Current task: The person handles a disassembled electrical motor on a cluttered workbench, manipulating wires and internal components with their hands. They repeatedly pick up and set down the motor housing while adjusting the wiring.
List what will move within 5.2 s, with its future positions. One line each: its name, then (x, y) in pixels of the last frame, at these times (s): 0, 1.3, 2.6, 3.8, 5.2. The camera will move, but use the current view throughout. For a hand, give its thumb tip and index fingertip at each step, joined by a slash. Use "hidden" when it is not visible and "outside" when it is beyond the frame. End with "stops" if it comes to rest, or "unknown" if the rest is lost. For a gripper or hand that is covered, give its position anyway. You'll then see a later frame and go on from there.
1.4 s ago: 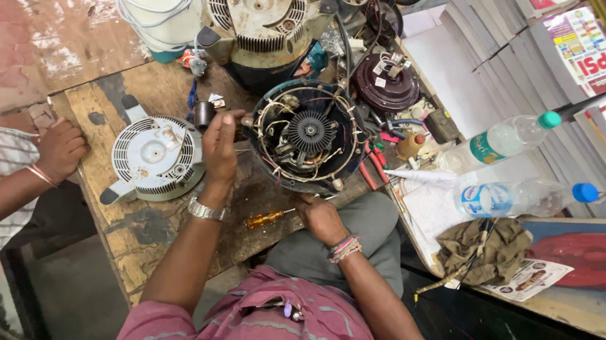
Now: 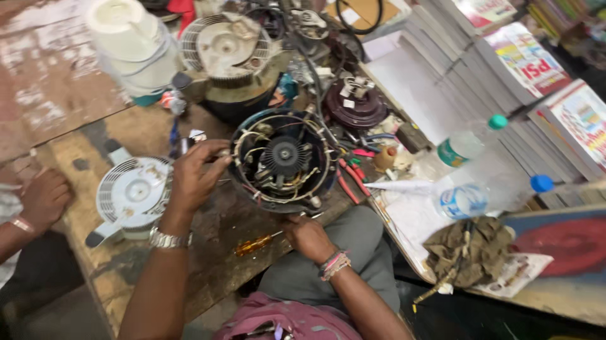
left hand: (229, 158)/(226, 145) (230, 153)/(238, 149) (248, 140)/(250, 124) (254, 153)/(252, 143) (254, 151)/(265, 126)

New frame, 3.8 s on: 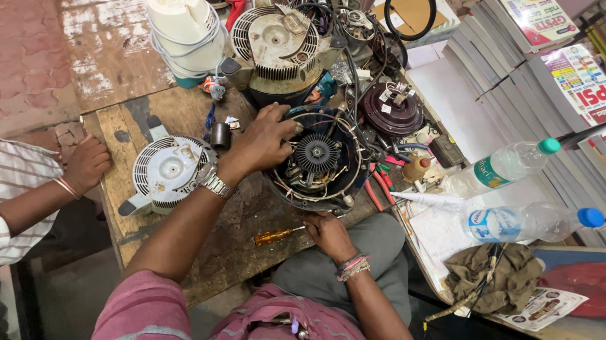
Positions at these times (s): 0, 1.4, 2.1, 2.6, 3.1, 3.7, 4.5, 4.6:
left hand: (287, 146)/(287, 136) (288, 144)/(302, 121) (285, 151)/(290, 141) (290, 144)/(287, 132) (281, 139)/(283, 113) (282, 140)/(283, 113) (289, 142)/(292, 107) (288, 145)/(297, 109)

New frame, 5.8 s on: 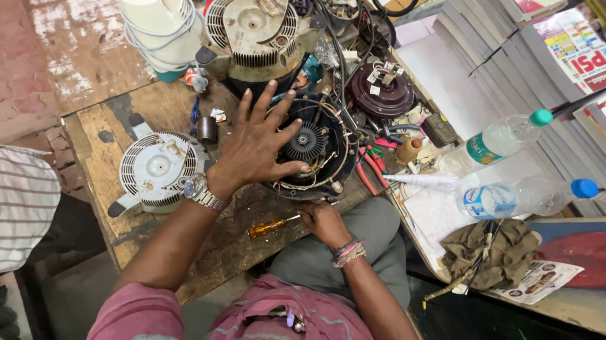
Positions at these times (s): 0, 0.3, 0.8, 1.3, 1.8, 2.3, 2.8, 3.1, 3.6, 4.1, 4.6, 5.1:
left hand: (308, 169)/(296, 123) (298, 158)/(271, 147) (299, 153)/(278, 147) (303, 159)/(289, 107) (284, 135)/(283, 84) (292, 136)/(284, 84) (296, 146)/(284, 87) (296, 140)/(287, 81) (293, 149)/(290, 86) (288, 136)/(293, 93) (290, 153)/(298, 130) (289, 146)/(288, 122)

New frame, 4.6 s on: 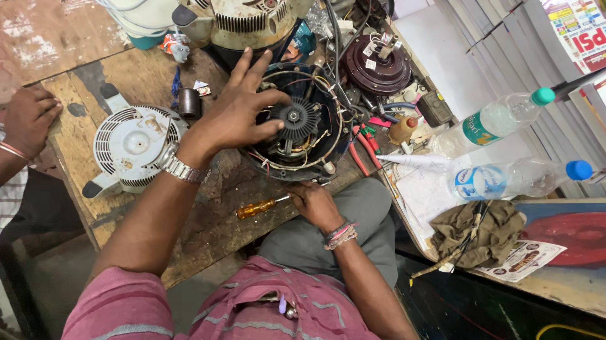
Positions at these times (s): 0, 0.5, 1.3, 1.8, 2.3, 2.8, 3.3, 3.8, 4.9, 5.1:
left hand: (279, 129)/(287, 104) (278, 122)/(277, 95) (287, 143)/(282, 72) (288, 133)/(270, 63) (248, 102)/(265, 54) (253, 101)/(267, 67) (250, 100)/(261, 71) (250, 98)/(254, 72) outside (256, 15)/(245, 10)
right hand: (292, 197)/(285, 187) (290, 195)/(286, 187) (292, 196)/(286, 187) (291, 195)/(286, 187) (291, 194)/(286, 186) (290, 194)/(285, 185) (292, 195)/(285, 186) (365, 190)/(361, 196) (325, 191)/(332, 192) (325, 191)/(331, 191)

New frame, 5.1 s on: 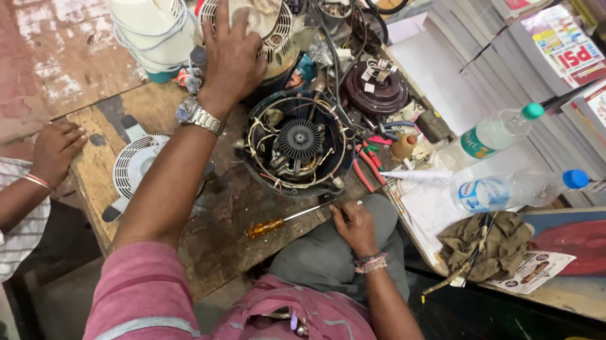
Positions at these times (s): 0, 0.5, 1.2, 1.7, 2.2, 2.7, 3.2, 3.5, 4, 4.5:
left hand: (264, 50)/(254, 46) (287, 61)/(272, 39) (308, 168)/(292, 117) (306, 165)/(288, 122) (308, 166)/(305, 105) (282, 144)/(306, 88) (306, 158)/(306, 86) (282, 142)/(302, 83) (278, 121)/(292, 110) (278, 123)/(283, 128)

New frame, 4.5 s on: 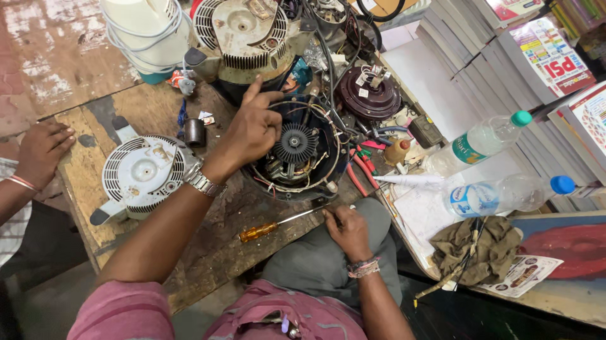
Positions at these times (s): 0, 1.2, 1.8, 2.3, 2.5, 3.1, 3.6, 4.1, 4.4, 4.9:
dark blue open motor housing with fan and wires: (294, 147) (294, 147) (294, 147) (294, 147) (294, 147) (326, 147) (325, 137) (318, 134) (315, 133) (290, 139)
left hand: (272, 127)/(276, 132) (262, 106)/(260, 90) (300, 170)/(280, 139) (251, 137)/(255, 116) (266, 186)/(236, 125) (314, 185)/(292, 112) (316, 152)/(293, 88) (308, 145)/(282, 81) (301, 150)/(274, 83) (266, 179)/(235, 113)
right hand: (325, 213)/(328, 210) (324, 213)/(329, 211) (324, 213)/(328, 211) (324, 213)/(327, 211) (323, 212)/(328, 210) (323, 190)/(334, 176) (326, 184)/(344, 155) (321, 188)/(334, 158) (322, 187)/(325, 164) (323, 184)/(325, 169)

